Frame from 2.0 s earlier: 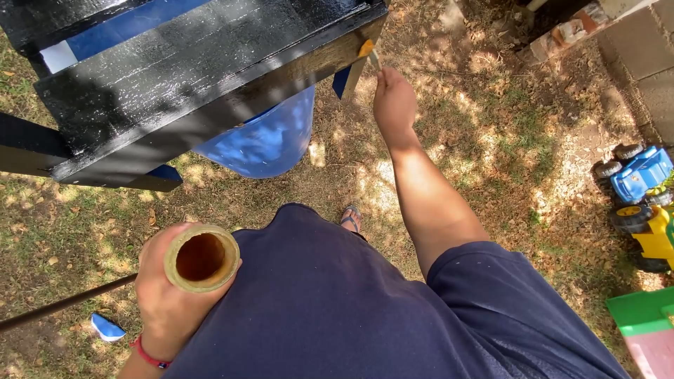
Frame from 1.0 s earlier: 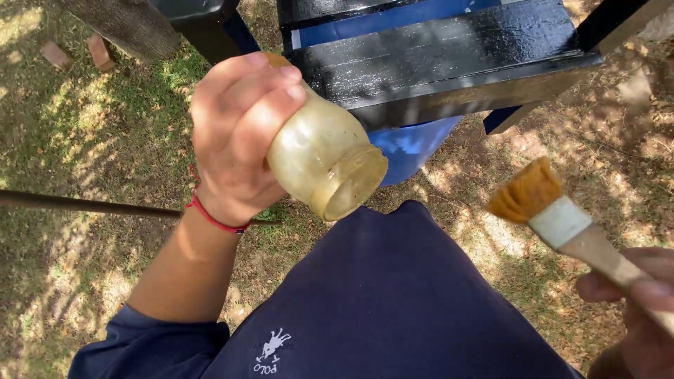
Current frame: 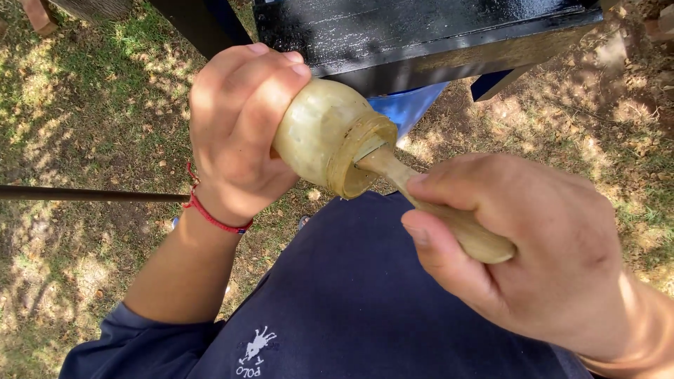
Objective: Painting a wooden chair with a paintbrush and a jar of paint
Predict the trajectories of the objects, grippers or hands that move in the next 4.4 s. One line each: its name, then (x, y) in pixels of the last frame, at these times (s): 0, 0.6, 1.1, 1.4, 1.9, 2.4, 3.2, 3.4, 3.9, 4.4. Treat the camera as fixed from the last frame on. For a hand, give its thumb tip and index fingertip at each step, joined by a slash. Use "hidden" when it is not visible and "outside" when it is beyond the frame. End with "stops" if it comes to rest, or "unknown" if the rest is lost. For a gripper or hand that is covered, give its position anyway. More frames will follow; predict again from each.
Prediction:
glass jar of amber varnish: (329, 137) (343, 128) (343, 121) (346, 120) (352, 126) (354, 118) (292, 157) (299, 158) (300, 163) (299, 169)
wooden-handled paintbrush: (413, 187) (413, 166) (427, 149) (426, 149) (411, 166) (457, 141) (517, 96) (466, 91) (528, 81) (443, 92)
left hand: (315, 120)/(298, 73) (328, 105)/(317, 66) (331, 109)/(317, 62) (332, 102)/(318, 63) (335, 102)/(334, 67) (353, 110)/(336, 67) (319, 175)/(292, 138) (323, 177)/(297, 134) (321, 180)/(297, 141) (318, 183)/(294, 145)
right hand: (420, 220)/(427, 180) (408, 177)/(408, 163) (418, 167)/(417, 133) (408, 168)/(411, 141) (391, 184)/(387, 147) (477, 143)/(463, 124) (513, 124)/(510, 106) (465, 116)/(466, 95) (525, 103)/(515, 98) (453, 118)/(454, 102)

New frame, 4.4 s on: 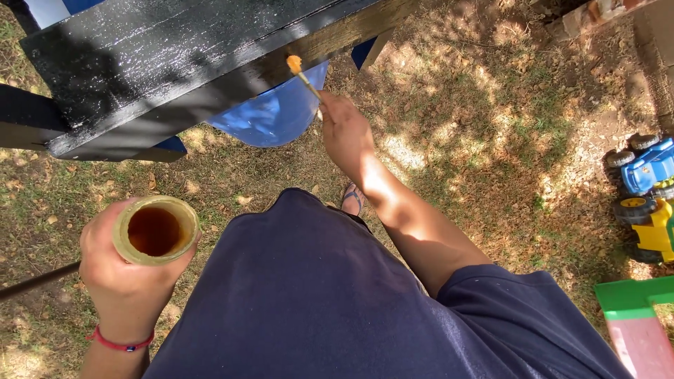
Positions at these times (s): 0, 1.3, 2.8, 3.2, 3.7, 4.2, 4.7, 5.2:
glass jar of amber varnish: (156, 231) (160, 244) (196, 254) (201, 251) (190, 265) (178, 267) (171, 268) (170, 264)
wooden-handled paintbrush: (306, 82) (343, 75) (366, 64) (379, 41) (374, 56) (343, 68) (334, 78) (353, 66)
left hand: (190, 234)/(135, 207) (204, 249)/(141, 221) (233, 245)/(184, 226) (236, 245)/(193, 225) (229, 267)/(178, 239) (217, 267)/(162, 242) (210, 263)/(157, 242) (209, 262)/(152, 242)
right hand: (326, 107)/(322, 90) (360, 94)/(350, 82) (378, 86)/(365, 87) (382, 75)/(371, 46) (373, 89)/(368, 73) (352, 92)/(344, 75) (341, 99)/(336, 86) (345, 100)/(339, 88)

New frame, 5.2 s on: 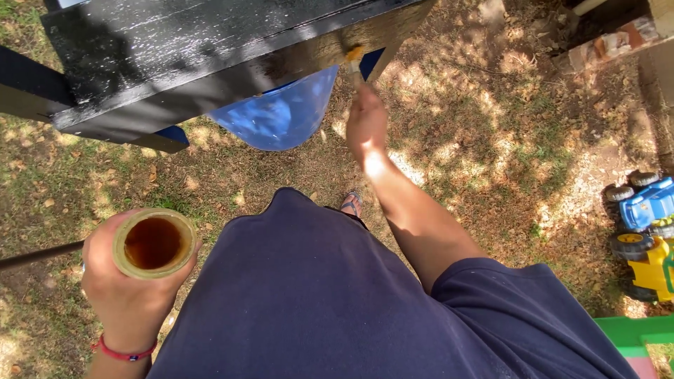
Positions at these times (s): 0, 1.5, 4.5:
glass jar of amber varnish: (155, 243) (165, 231) outside
wooden-handled paintbrush: (357, 73) (314, 77) outside
left hand: (195, 246)/(139, 219) (203, 243)/(151, 207) outside
right hand: (347, 105)/(342, 93) (333, 108)/(324, 84) outside

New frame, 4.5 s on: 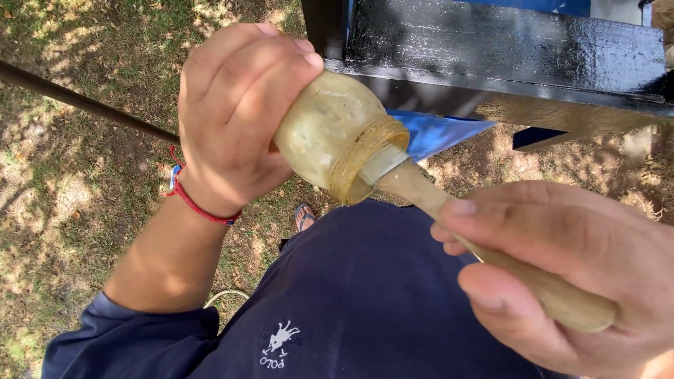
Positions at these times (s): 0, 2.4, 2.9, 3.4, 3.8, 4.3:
glass jar of amber varnish: (335, 135) (333, 133) (333, 126) (323, 109) (249, 106) (211, 117)
wooden-handled paintbrush: (448, 208) hidden (428, 163) (448, 141) (398, 131) (396, 108)
left hand: (316, 93)/(311, 61) (309, 85)/(312, 60) (320, 125)/(307, 63) (343, 120)/(296, 66) (286, 120)/(254, 80) (237, 134)/(216, 91)

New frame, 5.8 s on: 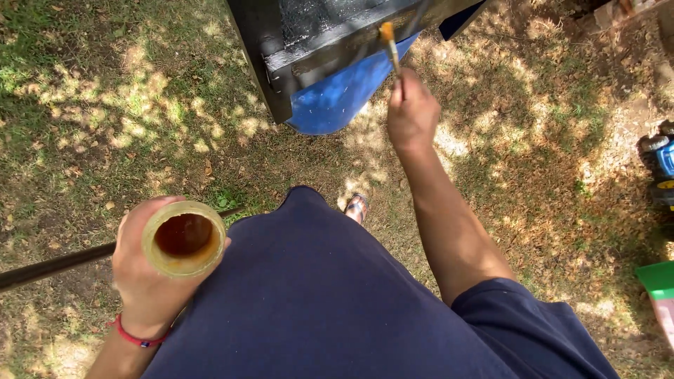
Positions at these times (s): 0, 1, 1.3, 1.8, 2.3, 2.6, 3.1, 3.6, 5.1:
glass jar of amber varnish: (184, 239) (189, 237) (181, 239) (185, 239) (190, 236) (199, 243) (212, 245) (205, 255) (242, 259)
wooden-handled paintbrush: (393, 55) (305, 93) (309, 106) (345, 80) (413, 33) (465, 21) (405, 40) (415, 29) (397, 56)
left hand: (228, 240)/(180, 207) (227, 242)/(179, 209) (218, 245)/(167, 208) (224, 242)/(175, 206) (230, 238)/(189, 206) (238, 243)/(194, 209) (250, 244)/(208, 211) (248, 255)/(200, 222) (284, 252)/(238, 225)
right hand: (401, 83)/(392, 80) (325, 119)/(320, 104) (323, 128)/(317, 114) (359, 104)/(346, 97) (426, 59)/(415, 58) (465, 52)/(458, 42) (421, 59)/(412, 55) (421, 54)/(411, 60) (400, 77)/(392, 81)

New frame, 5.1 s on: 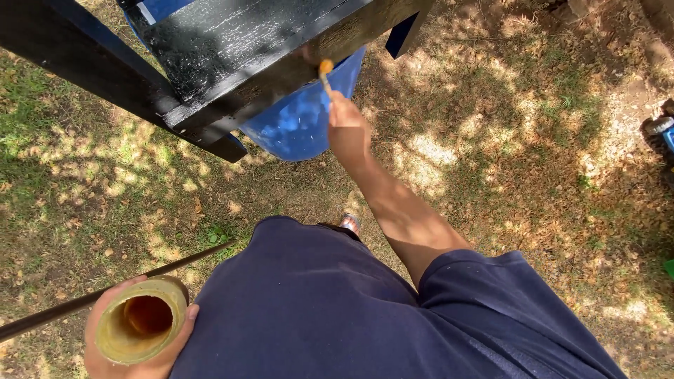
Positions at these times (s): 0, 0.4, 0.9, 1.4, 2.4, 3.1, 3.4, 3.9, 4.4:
glass jar of amber varnish: (142, 320) (171, 316) (172, 321) (160, 328) (170, 307) (184, 303) (179, 302) (152, 339) (90, 350)
wooden-handled paintbrush: (327, 84) (411, 39) (308, 101) (297, 106) (416, 27) outside (335, 82) (257, 133) (316, 100)
left hand: (195, 306)/(139, 284) (221, 304)/(170, 278) (222, 303)/(164, 283) (212, 313)/(151, 290) (219, 302)/(175, 281) (226, 296)/(174, 277) (225, 297)/(172, 275) (203, 321)/(152, 302) (143, 341)/(90, 313)
right hand: (334, 103)/(328, 109) (410, 63)/(401, 60) (331, 115)/(327, 121) (319, 119)/(316, 129) (418, 57)/(410, 53) (476, 16)/(466, 25) (365, 93)/(362, 94) (281, 151)/(280, 155) (317, 121)/(314, 123)

